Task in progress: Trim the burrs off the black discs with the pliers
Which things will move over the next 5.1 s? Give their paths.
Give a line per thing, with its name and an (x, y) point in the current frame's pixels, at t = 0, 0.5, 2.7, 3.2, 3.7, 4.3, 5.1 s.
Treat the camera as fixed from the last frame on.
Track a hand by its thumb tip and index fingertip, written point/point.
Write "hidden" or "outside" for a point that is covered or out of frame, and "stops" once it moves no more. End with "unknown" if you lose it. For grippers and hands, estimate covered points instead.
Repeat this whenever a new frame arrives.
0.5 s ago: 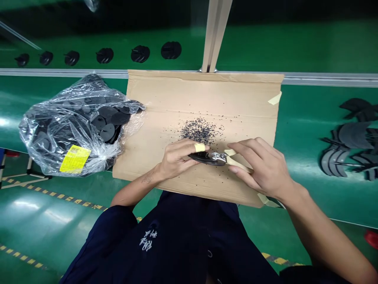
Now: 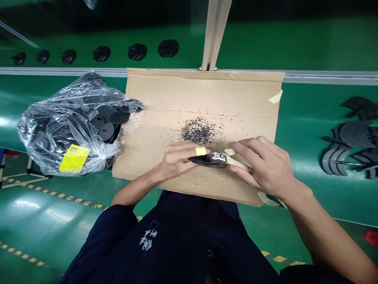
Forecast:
pliers with cream handles: (229, 159) (234, 156) (250, 149) stops
black plastic disc: (207, 161) (202, 163) (201, 45) stops
black plastic disc: hidden hidden hidden (201, 156) (207, 151) (208, 153) (206, 158)
left hand: (208, 163)/(215, 150) (206, 165)/(212, 156) (122, 111)/(122, 111) (199, 144)/(206, 138) (206, 149)/(211, 137) (208, 149)/(217, 135) (211, 161)/(217, 145)

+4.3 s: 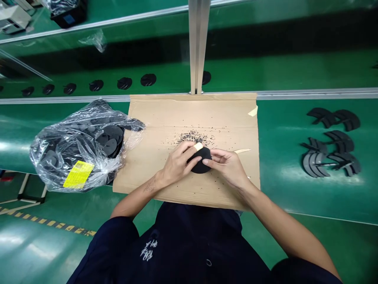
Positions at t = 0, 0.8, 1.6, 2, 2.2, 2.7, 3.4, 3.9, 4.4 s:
pliers with cream handles: (239, 152) (239, 152) (226, 161) (236, 162) (226, 169) (222, 169) (208, 173) (224, 170) (218, 171)
black plastic disc: (200, 159) (198, 163) (195, 162) (195, 162) (197, 165) (197, 167) (204, 165) (201, 168) (200, 171)
left hand: (199, 156)/(205, 144) (202, 165)/(205, 151) (199, 165)/(202, 154) (202, 167)/(202, 157) (204, 169)/(206, 159) (204, 172)/(206, 163) (199, 164)/(207, 161) (200, 169)/(204, 162) (200, 174)/(203, 166)
right hand: (201, 161)/(202, 153) (204, 164)/(202, 161) (214, 172)/(213, 151) (232, 165)/(227, 150) (223, 174)/(219, 160) (220, 172)/(217, 162) (216, 170)/(206, 165) (221, 169)/(215, 157) (218, 170)/(214, 164)

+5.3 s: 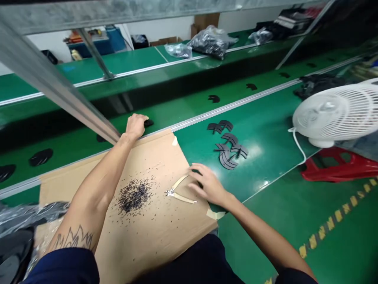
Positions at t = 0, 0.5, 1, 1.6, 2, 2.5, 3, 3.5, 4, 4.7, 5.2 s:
black plastic disc: (147, 123) (121, 127) stops
black plastic disc: hidden hidden (10, 241) (118, 214) (127, 210) (129, 209) (126, 211) (128, 214) (128, 217) (121, 233) (123, 241)
curved black plastic piece: (214, 127) (210, 123) (189, 147) (148, 192) (150, 194) (148, 193) (147, 197) (149, 201) (149, 203) hidden hidden
left hand: (143, 123)/(149, 120) (136, 151)/(140, 148) outside/(6, 224) (113, 212)/(118, 207) (129, 213)/(131, 209) (124, 214)/(127, 204) (117, 206)/(124, 199) (122, 206)/(124, 199) (125, 212)/(125, 200) (129, 237)/(124, 217) (128, 242)/(126, 231)
right hand: (188, 183)/(186, 173) (209, 126)/(208, 131) unknown

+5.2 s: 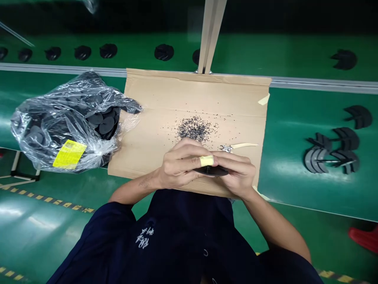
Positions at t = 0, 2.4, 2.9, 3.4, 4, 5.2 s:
black plastic disc: (211, 170) (259, 106) stops
black plastic disc: hidden (126, 97) (148, 125) (194, 148) (198, 157) (203, 171)
curved black plastic piece: (358, 116) (221, 155) (198, 159) (197, 162) (202, 159) hidden
left hand: (214, 174)/(221, 164) (115, 91)/(120, 90) (140, 126)/(144, 125) (190, 154)/(195, 141) (196, 161)/(202, 141) (206, 172)/(211, 166)
right hand: (208, 167)/(205, 159) (219, 152)/(217, 142) (196, 152)/(194, 144) (197, 164)/(192, 148) (198, 156)/(194, 152) (208, 171)/(200, 162)

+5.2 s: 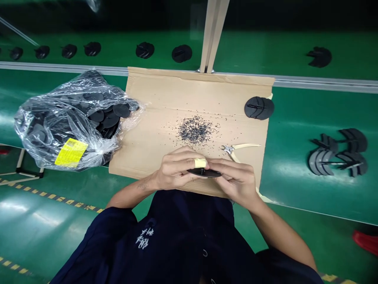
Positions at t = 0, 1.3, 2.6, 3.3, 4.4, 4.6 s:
black plastic disc: (204, 171) (206, 169) (251, 95) stops
black plastic disc: hidden hidden (125, 102) (202, 159) (189, 140) (193, 136)
curved black plastic piece: (320, 57) (320, 57) (320, 57) (320, 57) (329, 56) (216, 145)
left hand: (207, 173)/(212, 167) (208, 170)/(214, 162) (122, 102)/(124, 108) (201, 160)/(200, 149) (192, 141)/(190, 138) (196, 136)/(195, 128)
right hand: (209, 171)/(201, 162) (211, 174)/(206, 166) (239, 115)/(239, 106) (210, 160)/(202, 153) (321, 40)/(289, 66) (229, 131)/(218, 129)

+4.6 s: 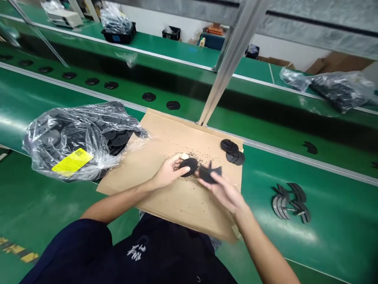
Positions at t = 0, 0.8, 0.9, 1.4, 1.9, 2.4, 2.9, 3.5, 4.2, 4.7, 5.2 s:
pliers with cream handles: (220, 185) (220, 185) (220, 185) (220, 185) (220, 185) (216, 187) (209, 190) (210, 185) (204, 186) (213, 185) (209, 188)
black plastic disc: (188, 166) (194, 178) (195, 179) (199, 190) (199, 191) (185, 182) (190, 184) (189, 183) (190, 184) (189, 180) (190, 186)
curved black plastic piece: (210, 174) (200, 179) (200, 181) hidden hidden hidden hidden hidden hidden hidden hidden
left hand: (192, 166)/(190, 161) (195, 177)/(197, 164) (195, 180)/(198, 170) (200, 194)/(204, 184) (204, 200)/(206, 186) (191, 186)/(190, 179) (195, 192)/(197, 180) (195, 190)/(196, 179) (196, 190)/(191, 182) (189, 183)/(188, 176) (188, 185)/(193, 179)
right hand: (215, 167)/(207, 165) (193, 178)/(191, 176) (194, 180)/(193, 174) (199, 189)/(197, 181) (197, 189)/(194, 184) (215, 192)/(216, 178) (209, 196)/(205, 180) (207, 189)/(204, 177) (200, 188)/(200, 177) (205, 189)/(208, 175) (205, 193)/(204, 177)

